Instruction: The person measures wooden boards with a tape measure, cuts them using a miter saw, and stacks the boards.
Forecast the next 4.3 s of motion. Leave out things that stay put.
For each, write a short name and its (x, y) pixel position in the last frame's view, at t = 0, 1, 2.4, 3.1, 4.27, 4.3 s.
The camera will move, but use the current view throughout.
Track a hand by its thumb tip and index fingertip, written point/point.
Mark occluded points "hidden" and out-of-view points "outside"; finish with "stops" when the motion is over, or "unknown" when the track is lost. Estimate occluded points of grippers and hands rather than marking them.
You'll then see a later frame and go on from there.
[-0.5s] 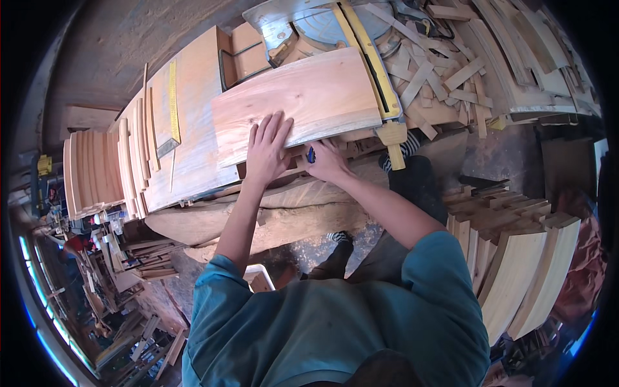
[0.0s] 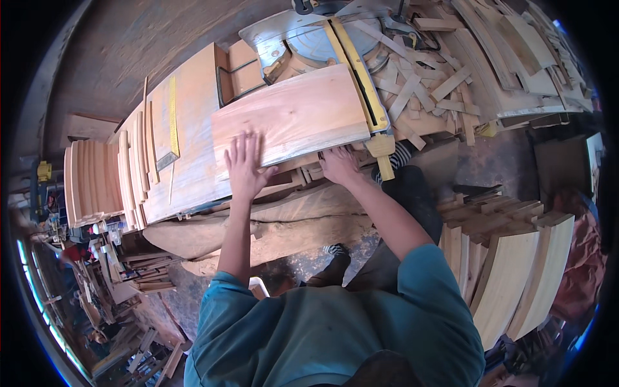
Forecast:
wide pinkish wooden board: (290, 116) (283, 94) (284, 68) (286, 67) (279, 70) (278, 70)
blue and black tape measure: (309, 160) (320, 140) stops
left hand: (274, 168)/(252, 134) (240, 155)/(208, 143) (236, 121)/(208, 117) (234, 122)/(209, 115) (303, 95)/(288, 54) (303, 97)/(288, 54)
right hand: (321, 162)/(325, 146) (312, 116)/(310, 115) (349, 79)/(354, 76) (349, 79)/(353, 76) unknown

